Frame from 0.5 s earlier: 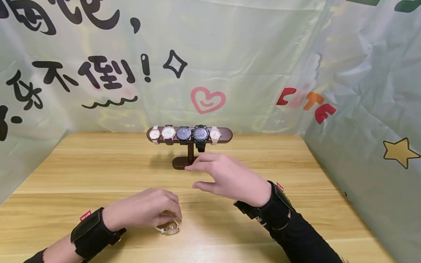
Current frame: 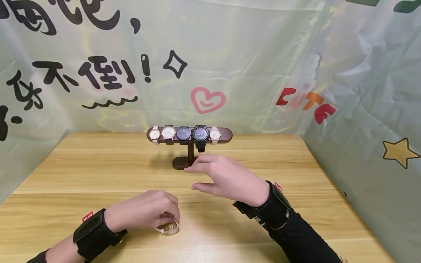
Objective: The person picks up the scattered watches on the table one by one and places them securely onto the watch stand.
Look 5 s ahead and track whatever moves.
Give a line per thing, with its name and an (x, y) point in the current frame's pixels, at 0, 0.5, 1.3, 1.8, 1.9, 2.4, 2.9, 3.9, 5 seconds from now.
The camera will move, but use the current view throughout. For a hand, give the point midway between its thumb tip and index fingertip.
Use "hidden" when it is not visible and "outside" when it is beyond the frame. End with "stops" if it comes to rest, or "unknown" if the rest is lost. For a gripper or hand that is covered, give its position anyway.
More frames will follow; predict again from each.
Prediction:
small white-strap watch with rose gold case: (169, 228) (167, 226) (172, 196) (174, 175) (175, 172) (180, 159) (183, 157) (189, 160) (186, 156)
left hand: (177, 225) (177, 221) (176, 189) (174, 167) (174, 164) (177, 154) (177, 155) (188, 173) (187, 166)
right hand: (192, 182) (192, 182) (193, 179) (188, 175) (187, 175) (188, 170) (193, 166) (196, 155) (189, 158)

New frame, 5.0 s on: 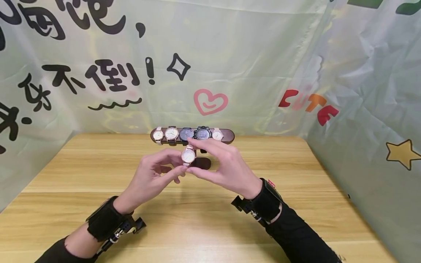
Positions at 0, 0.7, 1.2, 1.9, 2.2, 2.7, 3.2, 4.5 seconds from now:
small white-strap watch with rose gold case: (189, 156) (191, 157) (198, 153) (226, 134) (233, 130) (240, 128) (239, 132) (229, 136)
left hand: (189, 166) (191, 168) (184, 160) (149, 130) (148, 130) (152, 135) stops
right hand: (192, 158) (193, 159) (200, 155) (227, 136) (236, 132) (243, 130) (242, 132) (232, 136)

